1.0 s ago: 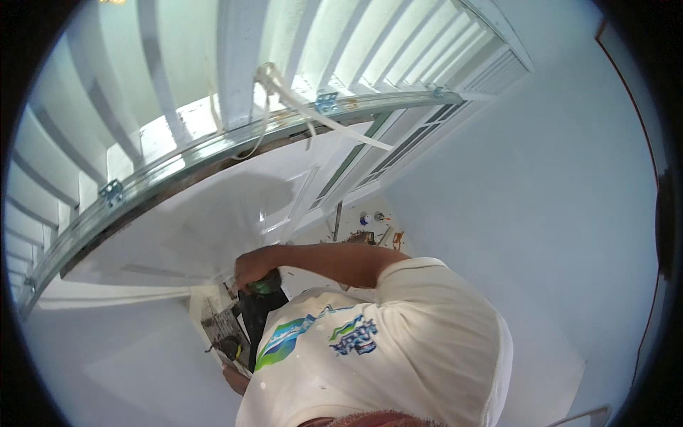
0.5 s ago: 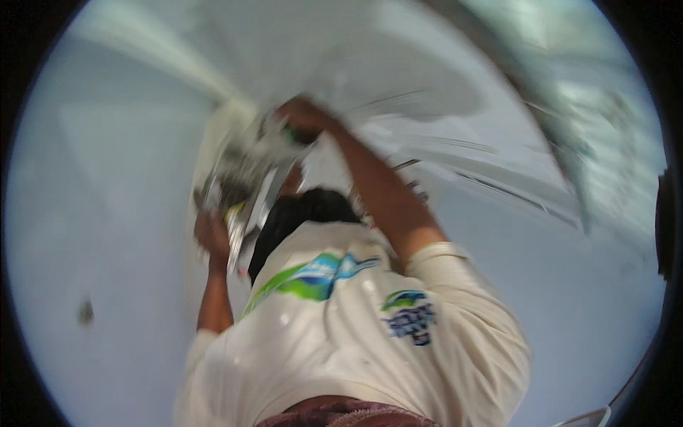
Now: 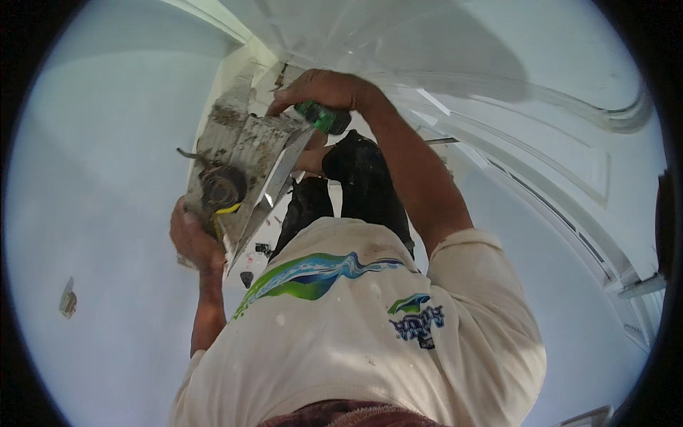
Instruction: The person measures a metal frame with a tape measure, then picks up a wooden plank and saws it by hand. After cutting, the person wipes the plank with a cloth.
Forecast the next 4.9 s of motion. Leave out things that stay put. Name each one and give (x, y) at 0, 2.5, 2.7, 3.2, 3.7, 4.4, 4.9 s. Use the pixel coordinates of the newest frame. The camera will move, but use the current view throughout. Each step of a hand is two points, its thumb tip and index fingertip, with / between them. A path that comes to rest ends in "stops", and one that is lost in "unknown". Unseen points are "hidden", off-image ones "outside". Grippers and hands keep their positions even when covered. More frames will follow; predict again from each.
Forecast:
green and black tape measure: (323, 116) (367, 220) (399, 221) (431, 240) (437, 245) (411, 230) (401, 214)
long whitish wooden plank: hidden (408, 191) (408, 191) (408, 191) (408, 191) (375, 181) (368, 183)
left hand: (186, 216)/(186, 201) (389, 174)/(384, 172) (412, 212)/(408, 210) (413, 199)/(410, 197) (389, 222)/(390, 223) (343, 182)/(342, 182) (344, 188)/(339, 194)
right hand: (274, 105)/(271, 115) (378, 220)/(378, 217) (407, 213)/(411, 209) (428, 233)/(425, 234) (432, 238)/(432, 243) (407, 222)/(408, 227) (395, 207)/(398, 211)

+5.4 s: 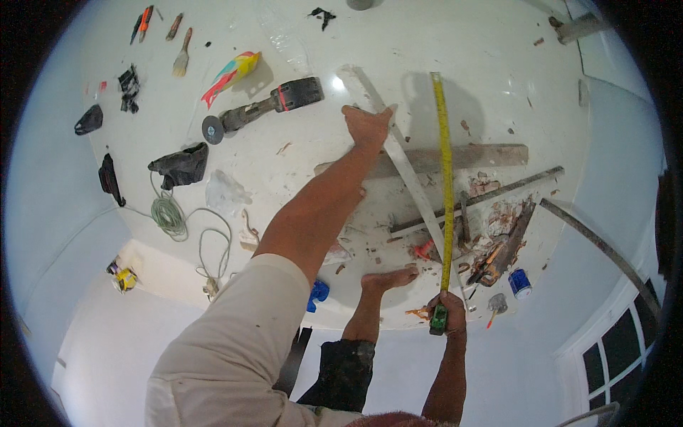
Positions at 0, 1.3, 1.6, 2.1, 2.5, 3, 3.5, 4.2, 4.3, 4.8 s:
green and black tape measure: (438, 319) (413, 305) (443, 315) (464, 360) outside outside outside hidden hidden outside
long whitish wooden plank: (409, 176) (451, 272) (455, 295) (482, 314) (485, 335) (472, 351) hidden hidden hidden hidden
left hand: (393, 110)/(356, 110) (427, 241)/(429, 224) (432, 267)/(424, 240) (445, 274)/(467, 247) (441, 254)/(472, 233) (325, 96)/(378, 46) unknown
right hand: (445, 291)/(435, 304) (430, 301)/(425, 294) (460, 312)/(454, 306) (481, 359)/(482, 349) outside/(496, 426) outside unknown

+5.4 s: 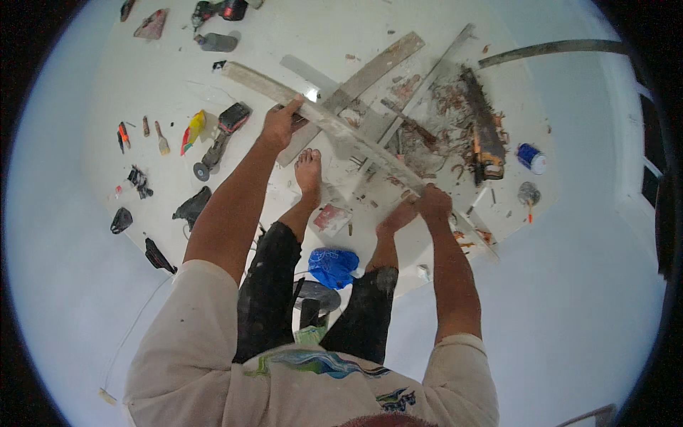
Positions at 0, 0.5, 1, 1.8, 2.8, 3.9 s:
green and black tape measure: hidden hidden (406, 214) (416, 213) (374, 137) (430, 213)
long whitish wooden plank: (357, 144) (375, 130) (384, 132) stops
left hand: (298, 96)/(303, 103) (339, 81)/(330, 86) (397, 181)/(396, 179) (319, 80)/(327, 83) (314, 70)/(314, 69) (412, 164)/(423, 153)
right hand: (418, 199)/(428, 194) (425, 185)/(429, 181) (383, 200)/(406, 162) (409, 191)/(409, 197) (360, 110)/(366, 120) (435, 191)/(439, 195)

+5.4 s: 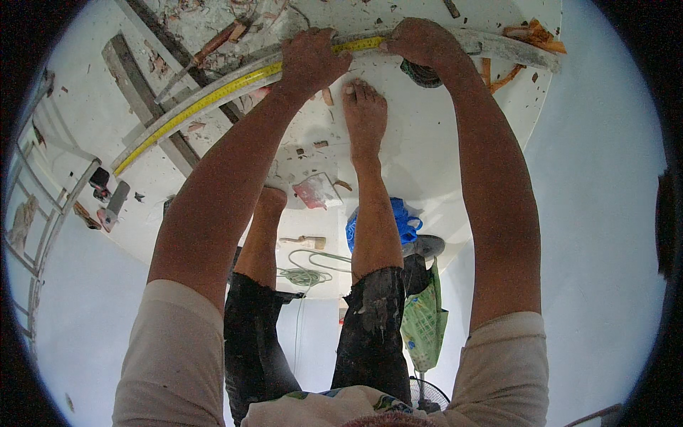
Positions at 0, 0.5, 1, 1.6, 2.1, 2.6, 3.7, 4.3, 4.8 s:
green and black tape measure: (420, 74) (417, 75) (326, 24) (379, 121) (441, 159) (431, 92) hidden (233, 197) hidden
long whitish wooden plank: (288, 59) (288, 59) (310, 61) (306, 72) (275, 70) (201, 36) (179, 46) (180, 51) (187, 50)
hand saw with orange and black handle: outside outside outside outside outside outside outside (52, 259) (94, 183)
left hand: (351, 53)/(331, 30) (341, 50)/(319, 6) (332, 48)/(287, 9) (333, 64)/(308, 49) (213, 105)/(195, 86) (140, 85)/(135, 78) (136, 95)/(138, 96) (136, 94)/(144, 88) (137, 92)/(147, 86)
right hand: (385, 46)/(402, 48) (381, 44)/(399, 39) (299, 5)/outside (323, 129)/(320, 101) (410, 132)/(425, 128) (410, 61)/(417, 54) outside (205, 348)/(238, 302) (132, 158)/(143, 152)

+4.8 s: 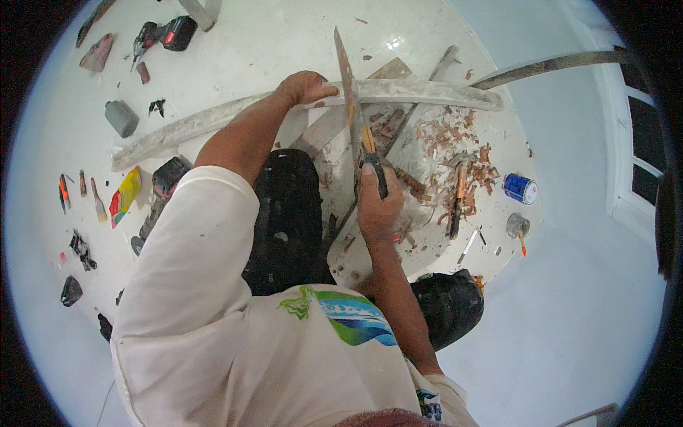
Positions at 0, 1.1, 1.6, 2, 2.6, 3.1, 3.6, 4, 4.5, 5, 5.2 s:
hand saw with orange and black handle: (354, 115) (350, 105) (337, 98) (338, 101) (352, 144) (348, 144) (346, 97) (351, 143) (355, 124) (353, 103) (350, 169)
left hand: (337, 95)/(323, 92) (338, 94)/(323, 93) (337, 96)/(321, 95) (324, 114)/(321, 98) (321, 112)/(320, 97) (321, 114)/(320, 99) (323, 109)/(321, 88) (318, 109)/(319, 91) (320, 107)/(321, 89) (321, 103)/(322, 84) (316, 104)/(317, 85)
right hand: (370, 170)/(368, 176) (362, 170)/(364, 171) (355, 164)/(360, 167) (359, 171)/(367, 173) (368, 221)/(373, 213) (369, 232)/(375, 224) (355, 160)/(359, 166) (364, 219)/(367, 220) (365, 199)/(372, 195) (365, 171)/(366, 173) (367, 232)/(369, 226)

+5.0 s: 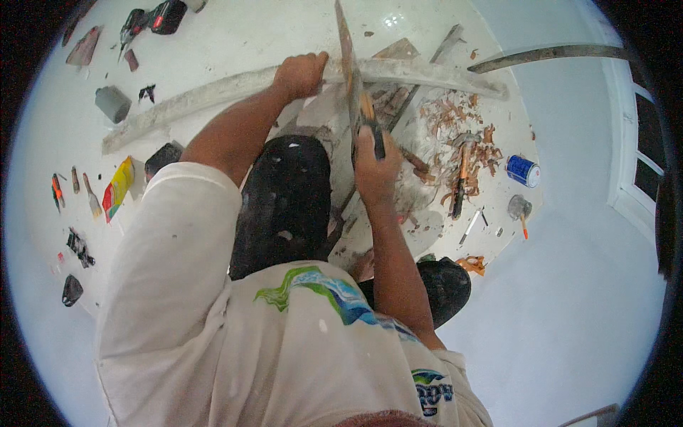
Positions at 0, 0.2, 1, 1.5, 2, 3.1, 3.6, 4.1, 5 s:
hand saw with orange and black handle: (353, 80) (356, 151) (352, 123) (360, 159) (360, 156) (362, 86) (360, 125) (372, 153) (371, 159)
left hand: (316, 82)/(316, 62) (310, 82)/(311, 63) (311, 78)/(311, 57) (314, 85)/(313, 62) (315, 81)/(315, 60) (325, 94)/(325, 72) (321, 85)/(322, 60) stops
right hand: (366, 150)/(367, 152) (371, 214)/(372, 207) (365, 194)/(369, 186) (371, 227)/(372, 218) (369, 227)/(369, 220) (375, 159)/(375, 154) (378, 195)/(379, 192) (382, 212)/(384, 198) (378, 221)/(383, 204)

